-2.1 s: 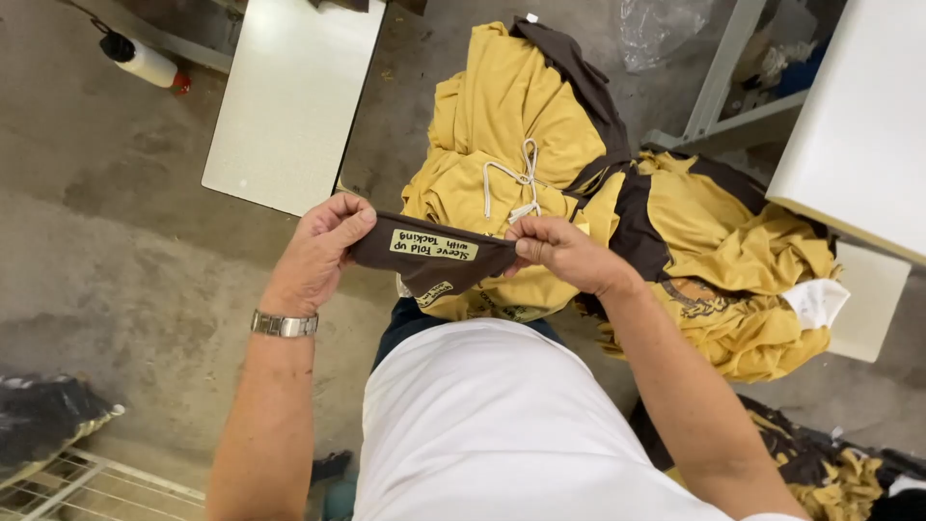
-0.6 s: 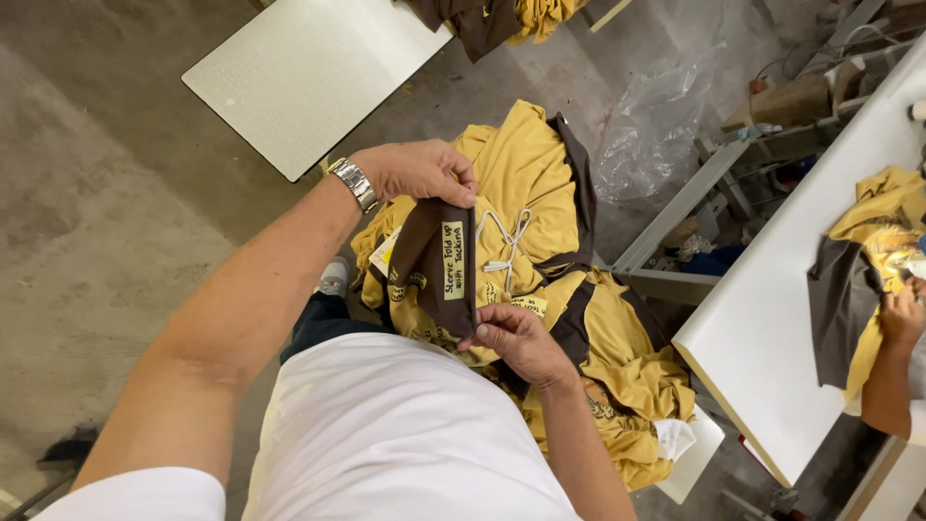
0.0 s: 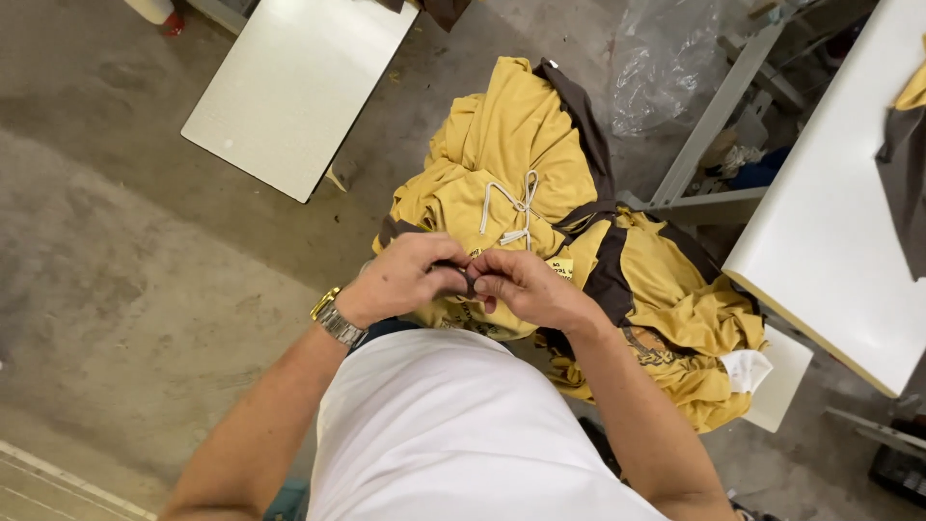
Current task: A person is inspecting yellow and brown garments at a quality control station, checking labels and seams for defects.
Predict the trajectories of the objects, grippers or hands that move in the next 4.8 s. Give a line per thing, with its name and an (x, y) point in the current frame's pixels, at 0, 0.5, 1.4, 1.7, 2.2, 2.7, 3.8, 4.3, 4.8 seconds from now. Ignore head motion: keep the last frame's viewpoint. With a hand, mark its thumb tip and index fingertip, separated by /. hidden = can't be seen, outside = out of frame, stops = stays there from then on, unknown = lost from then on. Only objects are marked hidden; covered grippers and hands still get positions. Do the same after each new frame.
yellow and brown shirt with taped notes: (470, 301) (473, 287) (458, 278) (450, 281) (464, 279) (466, 275) stops
left hand: (465, 280)/(470, 273) (446, 293)/(453, 293) (444, 294)/(439, 284) (427, 271)/(433, 277) (441, 275)/(440, 260) (449, 297)/(451, 269) (451, 290)/(450, 285) (453, 288)/(455, 283) (455, 303)/(455, 286)
right hand: (476, 283)/(471, 287) (483, 288)/(484, 292) (482, 278)/(462, 264) (467, 294)/(462, 284) (481, 302)/(479, 285) (471, 293)/(469, 291) (472, 303)/(470, 299) (474, 310)/(472, 306) (476, 305)/(475, 298)

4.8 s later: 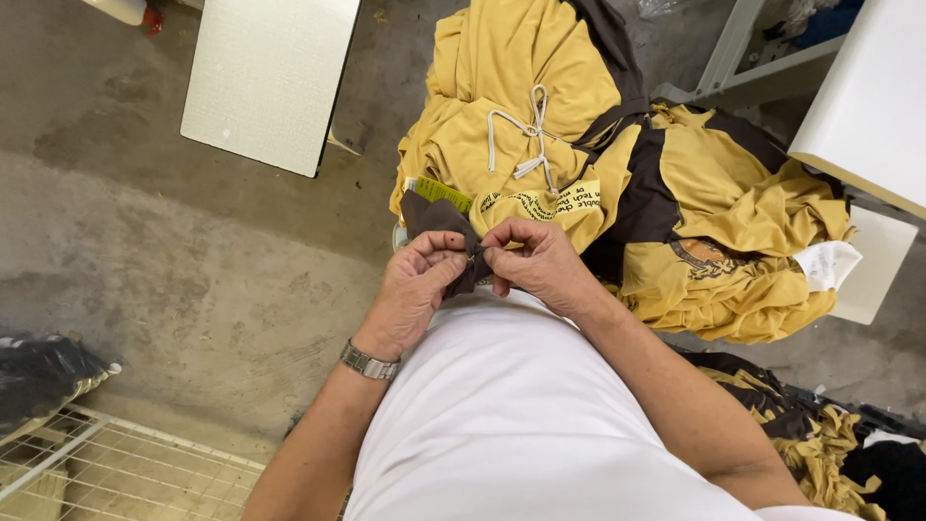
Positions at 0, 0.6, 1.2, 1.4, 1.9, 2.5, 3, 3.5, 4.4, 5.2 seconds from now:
yellow and brown shirt with taped notes: (476, 226) (479, 221) (480, 217) (476, 221) (477, 214) stops
left hand: (463, 258)/(461, 240) (470, 269)/(474, 233) (475, 250)/(472, 243) (471, 251)/(471, 246) (466, 245)/(470, 238) (462, 247)/(457, 245) (463, 242)/(451, 269) (480, 246)/(480, 242) (470, 245)/(480, 235) (484, 253)/(483, 252)
right hand: (486, 256)/(484, 250) (475, 247)/(484, 260) (487, 241)/(486, 242) (501, 240)/(486, 195) (492, 238)/(482, 237) (494, 243)/(487, 231) (488, 252)/(485, 233) (495, 247)/(490, 236) (497, 244)/(501, 245) (497, 249)/(487, 244)

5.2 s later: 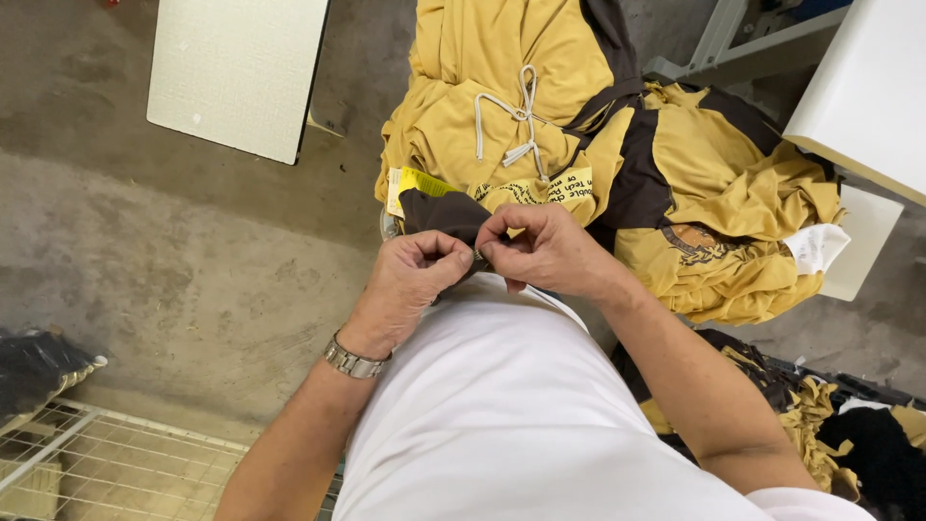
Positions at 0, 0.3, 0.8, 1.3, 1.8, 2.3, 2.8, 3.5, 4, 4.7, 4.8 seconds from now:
right hand: (486, 252)/(476, 247) (493, 253)/(480, 245) (486, 266)/(481, 256) (497, 261)/(489, 255) (495, 245)/(495, 239) (510, 220)/(510, 215) (493, 255)/(482, 251) (489, 249)/(490, 249) (480, 238)/(482, 229) (485, 246)/(481, 241) (488, 243)/(483, 240)

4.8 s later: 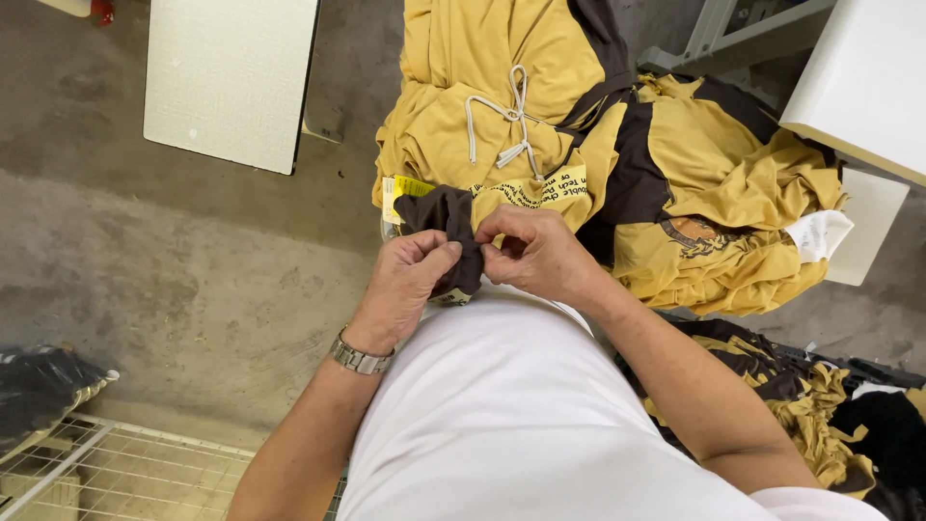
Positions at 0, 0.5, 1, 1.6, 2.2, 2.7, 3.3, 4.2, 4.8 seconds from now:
yellow and brown shirt with taped notes: (469, 214) (468, 213) (466, 214) (484, 218) (524, 169) (526, 172) stops
left hand: (457, 251)/(460, 257) (456, 249)/(463, 247) (461, 251)/(456, 252) (383, 200)/(383, 205) (417, 228)/(407, 189) (449, 217)/(437, 193) (409, 207)/(420, 206) (451, 220)/(423, 205) (458, 237)/(421, 192)
right hand: (481, 249)/(476, 246) (488, 246)/(484, 241) (477, 249)/(470, 245) (562, 222)/(557, 193) (499, 218)/(495, 203) (463, 245)/(472, 232) (472, 238)/(472, 228) (476, 238)/(478, 232) (474, 236)/(481, 234)

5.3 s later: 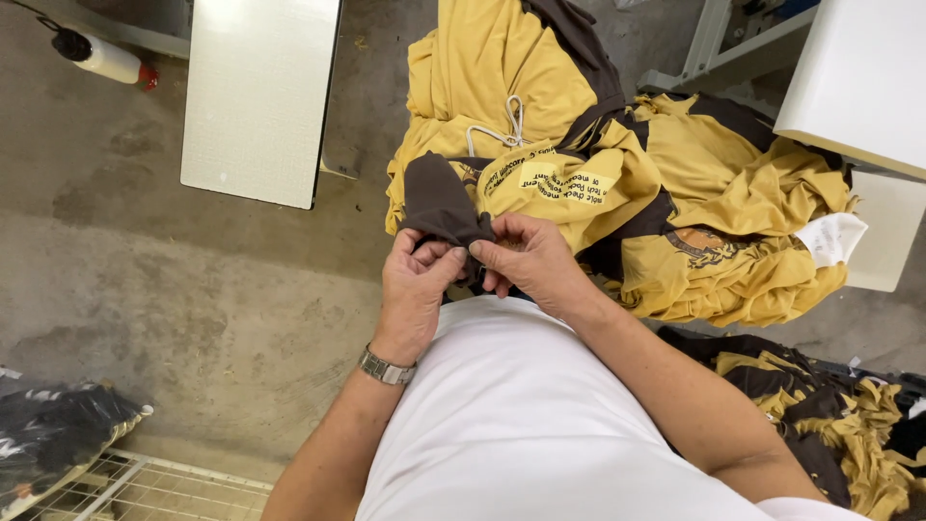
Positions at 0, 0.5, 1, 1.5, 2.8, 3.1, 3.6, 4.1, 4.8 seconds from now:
left hand: (464, 251)/(438, 226) (456, 252)/(442, 240) (444, 254)/(431, 224) (469, 265)/(448, 239) (471, 272)/(460, 254) (466, 274)/(471, 260) (456, 275)/(459, 262) (478, 267)/(484, 269) (478, 269)/(483, 264)
right hand: (469, 248)/(477, 246) (475, 263)/(481, 252) (477, 255)/(488, 242) (477, 250)/(491, 234) (476, 255)/(494, 228) (497, 250)/(474, 213) (500, 263)/(485, 252) (498, 267)/(490, 261) (493, 262)/(484, 255)

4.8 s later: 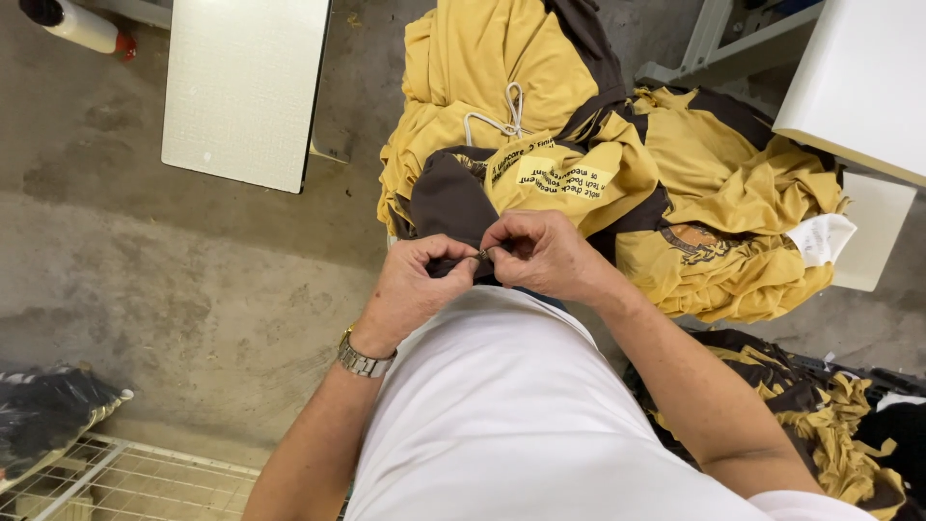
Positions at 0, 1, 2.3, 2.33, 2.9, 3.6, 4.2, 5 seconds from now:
yellow and brown shirt with taped notes: (518, 187) (687, 220) (485, 137) (484, 136) (483, 143) (480, 147) (483, 148) (486, 142)
left hand: (477, 264)/(482, 258) (493, 245)/(483, 210) (465, 255)/(446, 237) (466, 256)/(447, 238) (463, 239)/(462, 234) (471, 243)/(460, 217) (457, 249)/(452, 235) (443, 240)/(434, 235)
right hand: (492, 256)/(483, 249) (654, 217)/(658, 204) (508, 207)/(475, 144) (507, 207)/(480, 153) (512, 238)/(505, 228) (486, 238)/(485, 218) (563, 245)/(565, 218) (544, 251)/(543, 250)

